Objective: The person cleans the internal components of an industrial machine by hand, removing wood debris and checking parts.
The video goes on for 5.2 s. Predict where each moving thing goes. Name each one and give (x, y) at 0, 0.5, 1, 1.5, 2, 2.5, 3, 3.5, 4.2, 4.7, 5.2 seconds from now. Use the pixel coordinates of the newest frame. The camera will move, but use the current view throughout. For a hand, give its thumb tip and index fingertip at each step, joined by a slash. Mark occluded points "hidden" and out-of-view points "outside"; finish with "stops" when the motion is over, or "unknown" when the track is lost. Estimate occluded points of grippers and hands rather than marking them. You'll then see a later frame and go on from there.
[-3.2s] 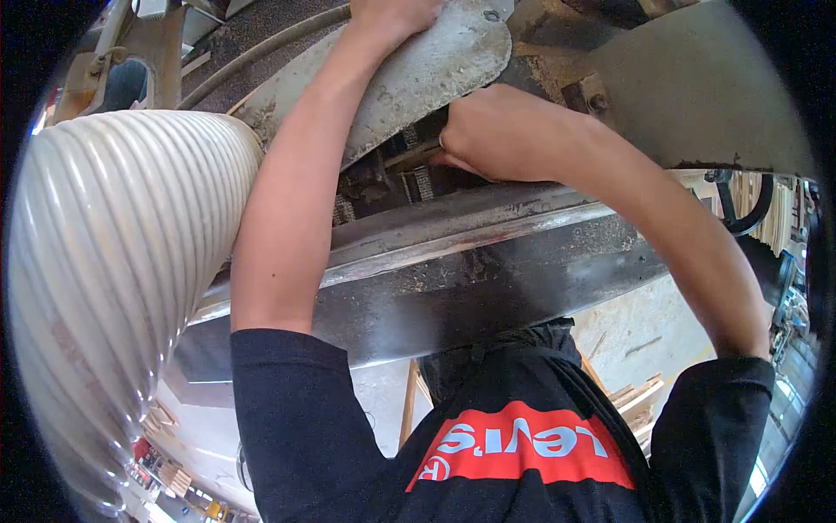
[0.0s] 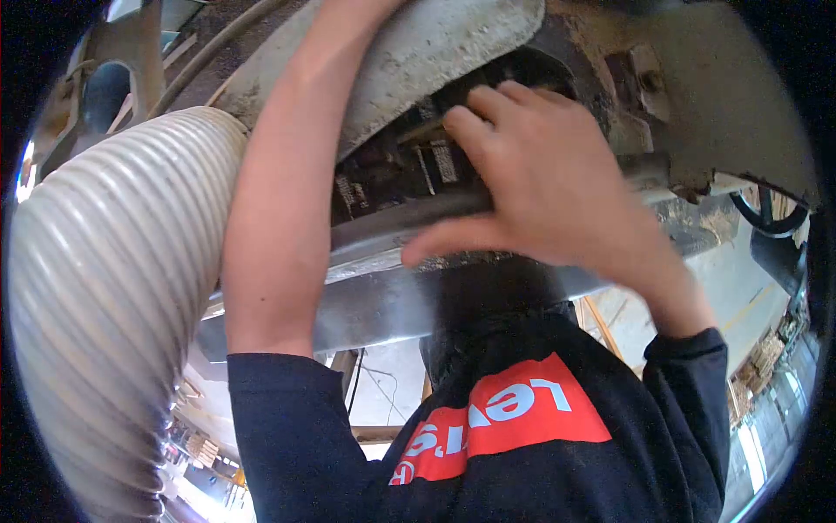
grey metal dust hood cover plate: hidden hidden (365, 94) (375, 94) (353, 88) (317, 91) (314, 85) (370, 77) stops

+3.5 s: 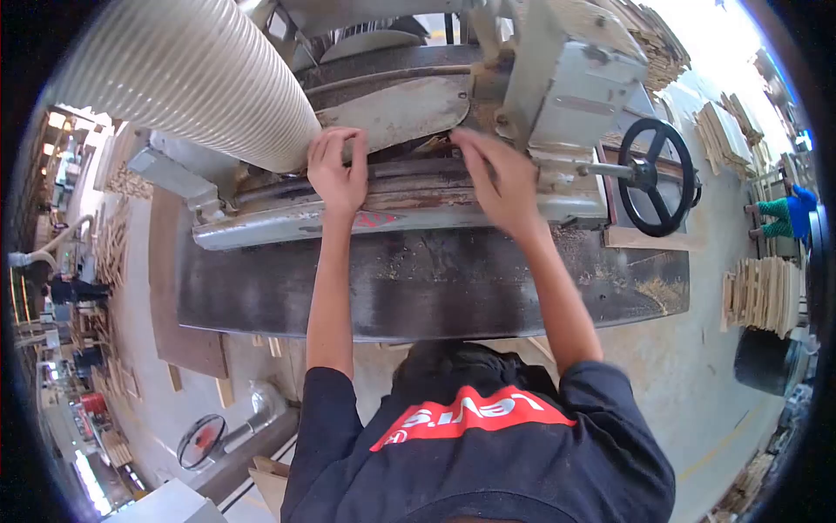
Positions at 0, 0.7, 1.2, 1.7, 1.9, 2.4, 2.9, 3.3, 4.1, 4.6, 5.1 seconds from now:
left hand: (367, 128)/(360, 129) (333, 253)/(343, 243) (329, 231)/(349, 207) (340, 233)/(344, 210) (339, 228)/(342, 206) (328, 231)/(344, 211) (325, 230)/(339, 210) (325, 231)/(337, 211) (322, 232)/(337, 212) (302, 237)/(319, 207) (299, 241)/(311, 210)
right hand: (468, 151)/(463, 141) (410, 194)/(407, 180) (409, 188)/(418, 145) (410, 190)/(424, 148) (407, 190)/(424, 148) (399, 194)/(427, 159) (415, 151)/(433, 145) (438, 150)/(441, 147) (419, 154)/(440, 152) (430, 209)/(436, 165) (422, 200)/(430, 166)

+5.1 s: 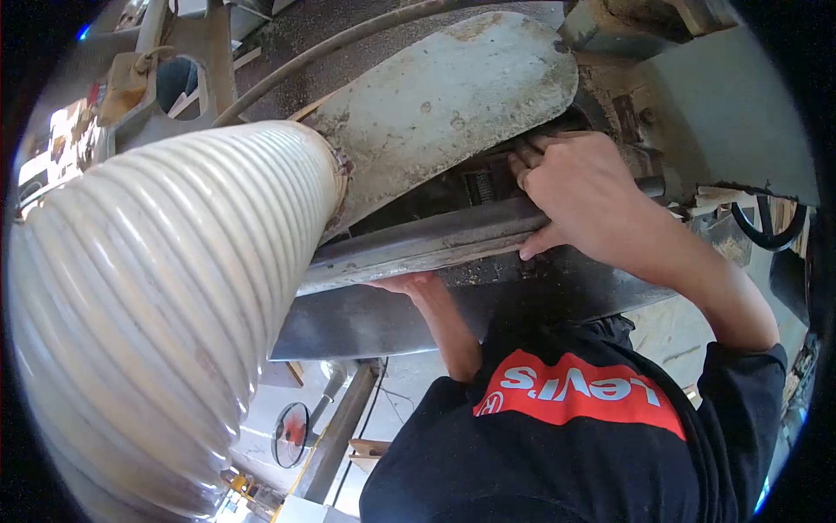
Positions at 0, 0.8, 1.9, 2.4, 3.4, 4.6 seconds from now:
left hand: (347, 281)/(348, 237) (341, 297)/(346, 238) (354, 273)/(366, 210) (352, 275)/(362, 214) (348, 284)/(352, 218) (344, 295)/(347, 223)
right hand: (533, 243)/(535, 181) (550, 246)/(551, 186) (541, 151)/(539, 141) (497, 143)/(443, 146) (517, 143)/(453, 135) (547, 167)/(505, 135)

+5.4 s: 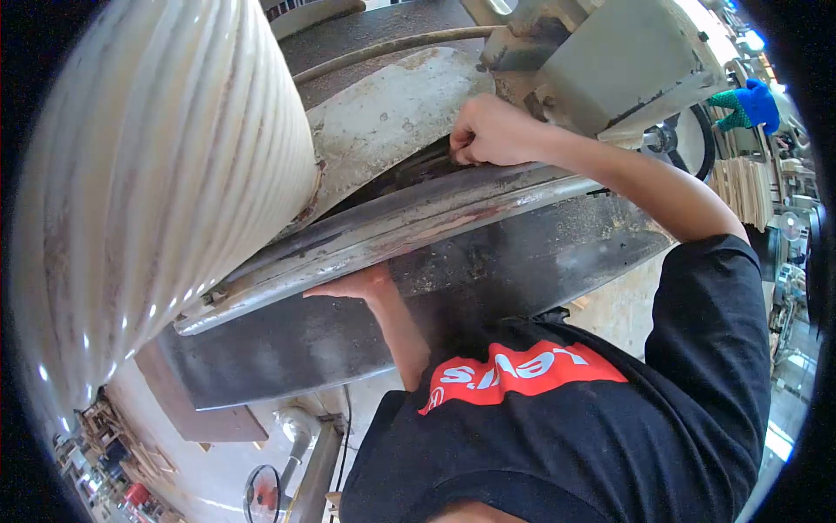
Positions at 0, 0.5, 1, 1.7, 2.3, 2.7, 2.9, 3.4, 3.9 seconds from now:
left hand: (303, 297)/(302, 238) (297, 301)/(298, 243) (290, 307)/(286, 251) (297, 307)/(297, 253) (294, 311)/(288, 257) (291, 307)/(284, 253) stops
right hand: (462, 158)/(460, 153) (449, 167)/(462, 171) (439, 159)/(466, 156) (394, 192)/(448, 186) (378, 192)/(439, 178) (397, 184)/(439, 169) (396, 184)/(436, 168) (392, 194)/(451, 178) (398, 208)/(450, 185)

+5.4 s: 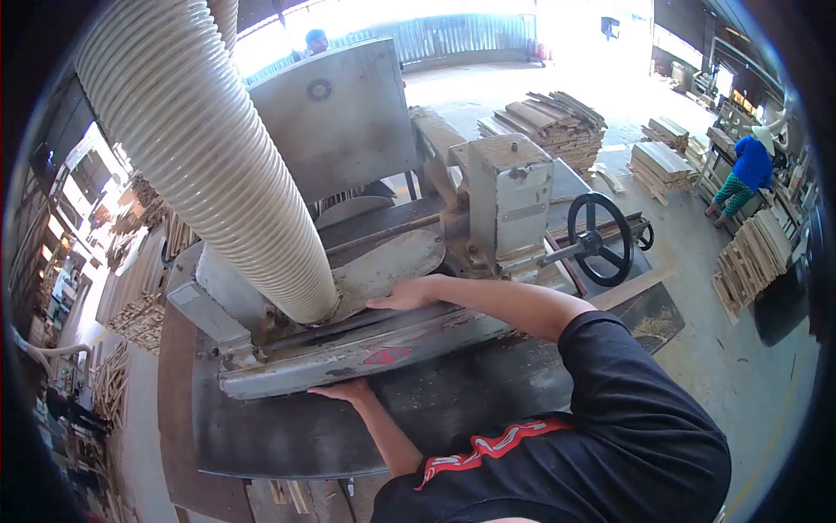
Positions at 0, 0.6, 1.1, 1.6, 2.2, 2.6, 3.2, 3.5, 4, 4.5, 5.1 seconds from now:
left hand: (306, 392)/(311, 359) (305, 394)/(313, 362) (306, 392)/(313, 360) (305, 392)/(316, 361) (304, 390)/(308, 358) (305, 388)/(307, 360) (314, 389)/(333, 360) (345, 396)/(366, 380) (372, 397)/(358, 402) stops
right hand: (366, 306)/(395, 301) (366, 306)/(393, 307) (370, 305)/(399, 309) (366, 307)/(383, 308) (377, 303)/(392, 301) (385, 309)/(396, 306) (375, 308)/(387, 308) stops

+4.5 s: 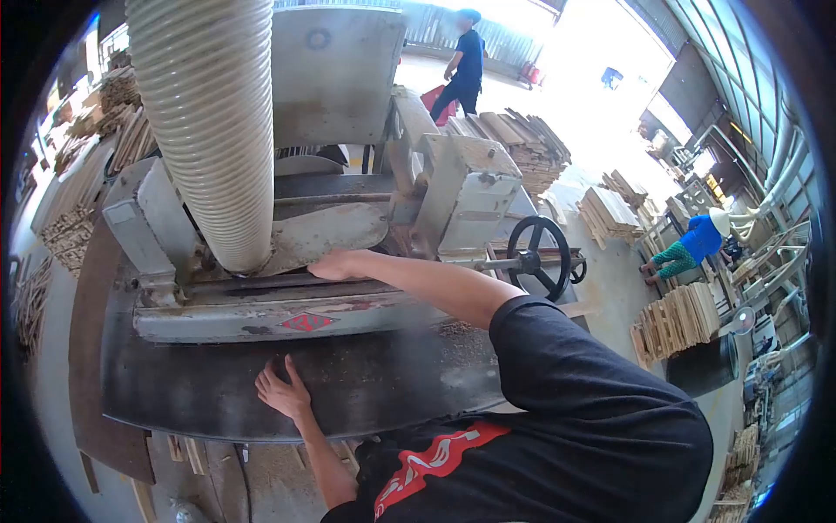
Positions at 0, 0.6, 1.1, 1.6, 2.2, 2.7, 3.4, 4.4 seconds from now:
left hand: (286, 359)/(270, 363) (284, 362)/(274, 363) (286, 367)/(280, 365) (315, 259)/(315, 244) (355, 248)/(369, 202) (351, 250)/(362, 197) stops
right hand: (307, 270)/(313, 271) (305, 267)/(321, 266) (339, 261)/(351, 267) (369, 264)/(367, 260) (374, 258)/(378, 260) stops

